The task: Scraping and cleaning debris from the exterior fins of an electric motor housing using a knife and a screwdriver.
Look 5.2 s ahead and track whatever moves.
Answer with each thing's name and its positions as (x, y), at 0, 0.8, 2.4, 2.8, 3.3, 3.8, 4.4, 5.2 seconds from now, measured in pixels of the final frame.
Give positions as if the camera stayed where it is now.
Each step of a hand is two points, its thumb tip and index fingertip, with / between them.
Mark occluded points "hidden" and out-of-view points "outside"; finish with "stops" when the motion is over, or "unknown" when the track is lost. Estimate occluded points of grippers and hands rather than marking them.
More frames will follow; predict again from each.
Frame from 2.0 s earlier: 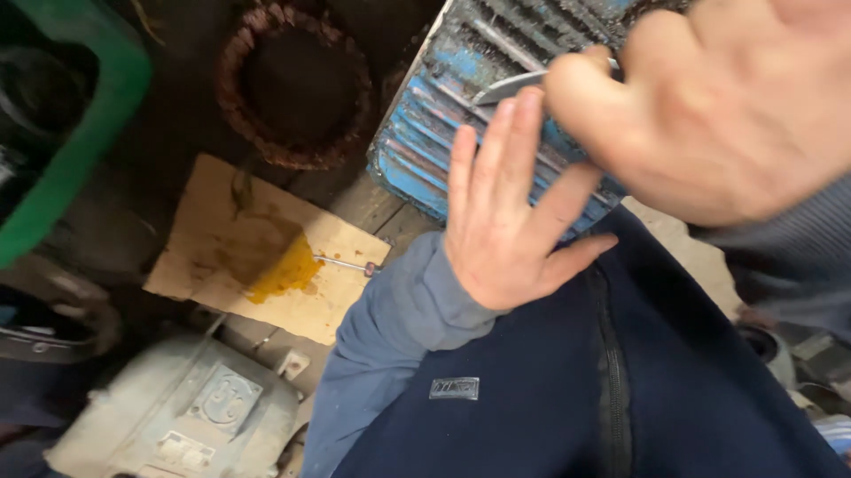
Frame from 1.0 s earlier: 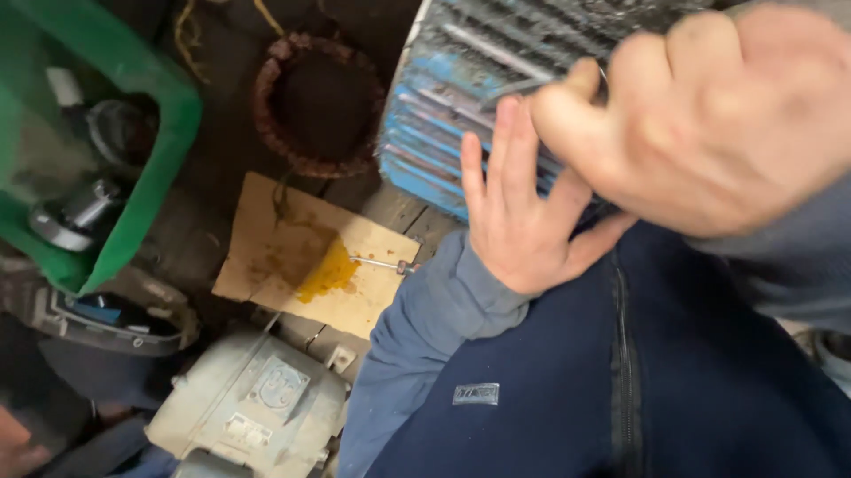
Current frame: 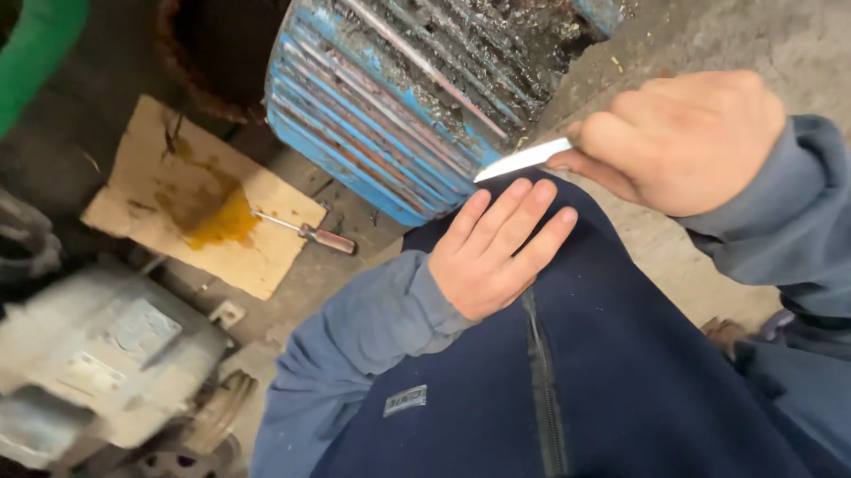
small knife with steel blade: (553, 149) (578, 120) (460, 50) (573, 143) (511, 106) (565, 158) (500, 94) (700, 95)
left hand: (535, 245)/(566, 211) (561, 204)/(593, 148) (546, 218)/(461, 88) (587, 286)/(582, 185) (571, 250)/(520, 144) (578, 310)/(561, 206) (575, 238)/(521, 124) (497, 260)/(483, 232)
right hand: (568, 157)/(622, 146) (597, 123)/(629, 100) unknown

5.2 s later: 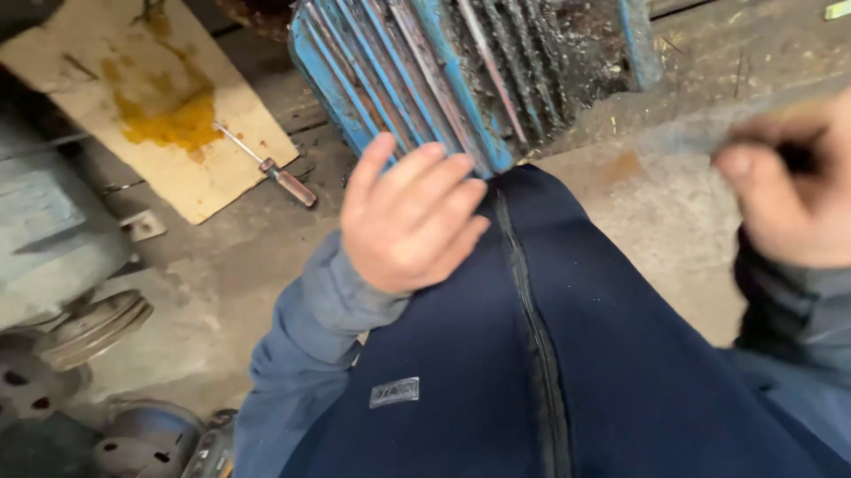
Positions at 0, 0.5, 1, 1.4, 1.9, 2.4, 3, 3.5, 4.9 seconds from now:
small knife with steel blade: (711, 137) (580, 268) (587, 266) (585, 255) (588, 254) (588, 243) (599, 239) stops
left hand: (481, 224)/(487, 185) (473, 160)/(472, 135) (488, 149)/(478, 138) (493, 190)/(505, 179) (494, 154)/(489, 155) (338, 307)/(327, 292) (441, 70)/(428, 51) (407, 72)/(396, 62) (413, 66)/(399, 56)
right hand: (719, 151)/(737, 146) (578, 274)/(586, 258) (587, 272)/(593, 257) (586, 259)/(591, 245) (588, 260)/(594, 245) (591, 247)/(596, 234) (603, 243)/(607, 231) stops

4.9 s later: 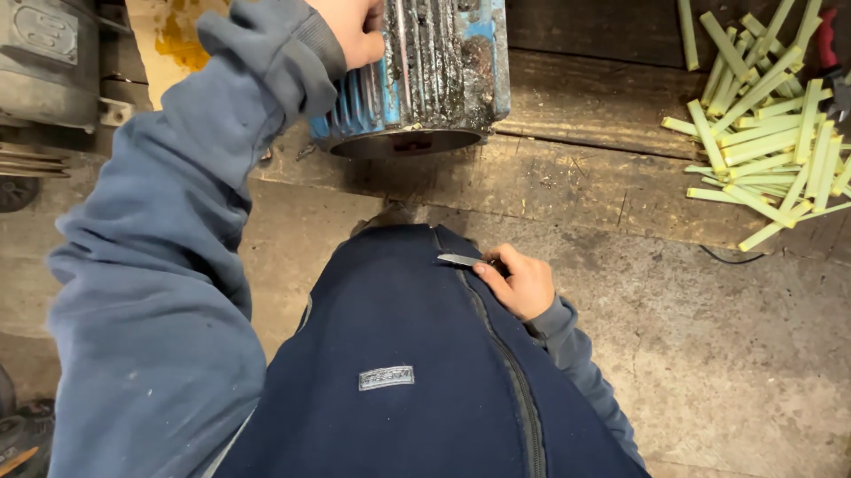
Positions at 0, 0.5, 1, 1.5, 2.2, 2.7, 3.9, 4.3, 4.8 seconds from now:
small knife with steel blade: (479, 263) (483, 249) (481, 214) (427, 116) (439, 97) (436, 86) (437, 62) (432, 30) (444, 39)
left hand: (378, 41)/(370, 28) (204, 220)/(205, 208) (270, 182)/(271, 149) (409, 207)/(428, 142) (423, 199)/(437, 133) (422, 195)/(434, 126) (426, 172)/(439, 98) (422, 147)/(425, 90) (417, 142)/(424, 86)
right hand: (477, 267)/(488, 260) (488, 259)/(492, 243) (485, 229)/(485, 206) (445, 126)/(427, 86) (448, 86)/(433, 61) (438, 78)/(431, 53) (458, 83)/(447, 49) (451, 53)/(445, 27) (466, 44)/(453, 13)

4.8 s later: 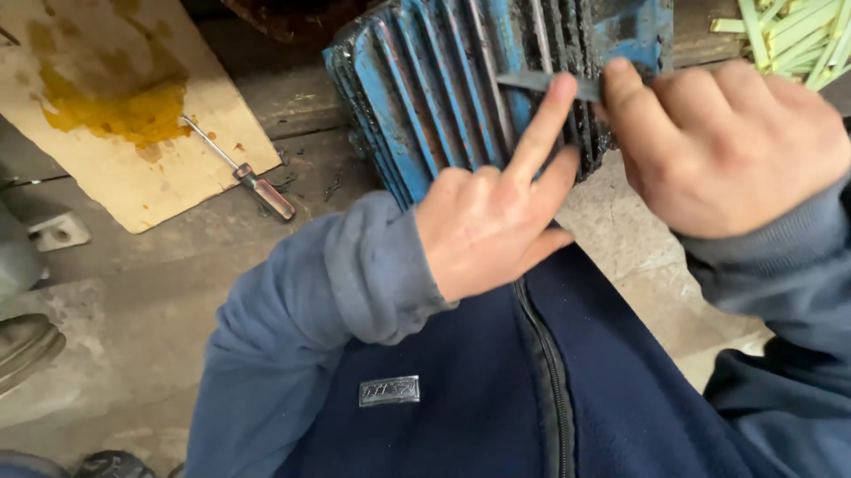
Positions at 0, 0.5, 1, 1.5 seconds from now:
small knife with steel blade: (588, 90) (573, 46) (592, 79) (564, 45)
left hand: (557, 238)/(559, 162) (558, 197)/(560, 120) (563, 205)/(561, 140) (559, 182)/(554, 87)
right hand: (634, 103)/(617, 56) (627, 85)/(622, 48) (624, 82)/(619, 47) (625, 58)/(609, 21)

